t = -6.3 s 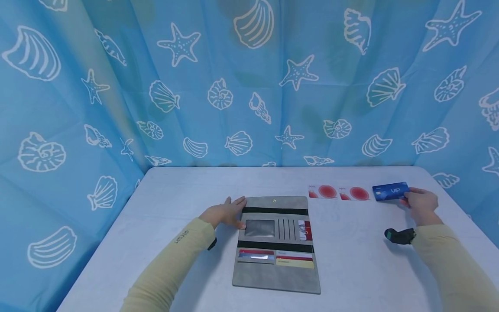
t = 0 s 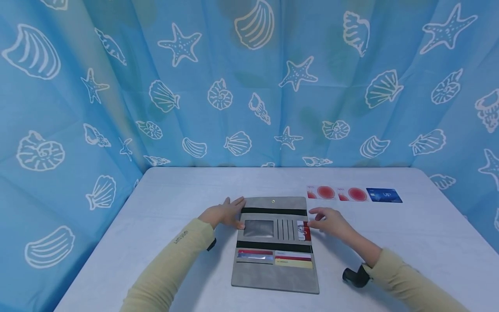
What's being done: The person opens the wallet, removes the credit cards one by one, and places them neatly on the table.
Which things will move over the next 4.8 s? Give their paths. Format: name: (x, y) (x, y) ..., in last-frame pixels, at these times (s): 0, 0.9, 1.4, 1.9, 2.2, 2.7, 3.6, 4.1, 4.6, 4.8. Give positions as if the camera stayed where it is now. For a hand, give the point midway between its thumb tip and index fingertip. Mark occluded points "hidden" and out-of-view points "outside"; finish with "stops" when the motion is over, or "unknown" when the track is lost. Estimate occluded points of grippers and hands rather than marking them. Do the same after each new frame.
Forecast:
white card: (301, 230) (301, 230) (301, 230) (302, 229) (302, 229) (306, 230) (314, 229) (326, 224) (353, 209) (359, 208)
right hand: (310, 217) (301, 225) (301, 227) (302, 224) (303, 224) (311, 224) (324, 223) (338, 219) (366, 206) (373, 204)

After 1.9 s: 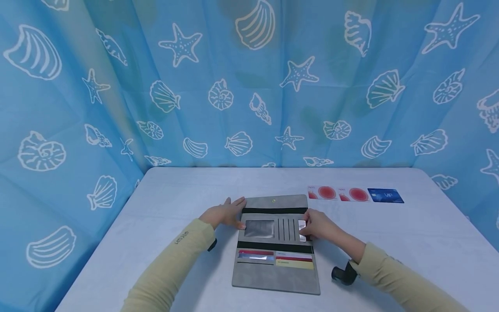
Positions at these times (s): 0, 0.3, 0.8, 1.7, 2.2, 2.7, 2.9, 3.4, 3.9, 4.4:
white card: (302, 230) (303, 229) (307, 230) (315, 229) (327, 224) (354, 209) (361, 208) (379, 200) (398, 194) (416, 187)
right hand: (303, 225) (304, 225) (312, 224) (325, 224) (339, 219) (367, 206) (374, 204) (389, 198) unknown

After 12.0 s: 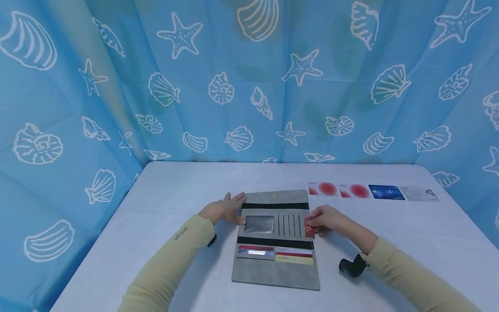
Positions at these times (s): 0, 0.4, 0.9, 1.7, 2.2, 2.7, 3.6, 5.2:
dark red VIP card: (311, 226) (319, 226) (330, 216) (326, 206) stops
right hand: (309, 220) (322, 219) (339, 208) (338, 200) (339, 198) (341, 201) (340, 200) (305, 257)

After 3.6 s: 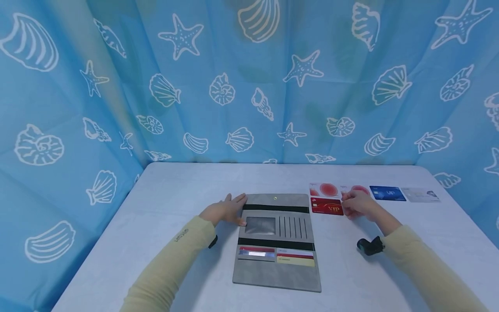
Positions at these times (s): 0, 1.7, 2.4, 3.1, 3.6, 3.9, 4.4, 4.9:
gold card: (296, 261) (296, 261) (295, 260) (297, 244) (299, 228) (304, 220) (316, 212) (335, 203)
right hand: (341, 201) (306, 258) (306, 257) (308, 236) (311, 222) (316, 217) (330, 204) (349, 193)

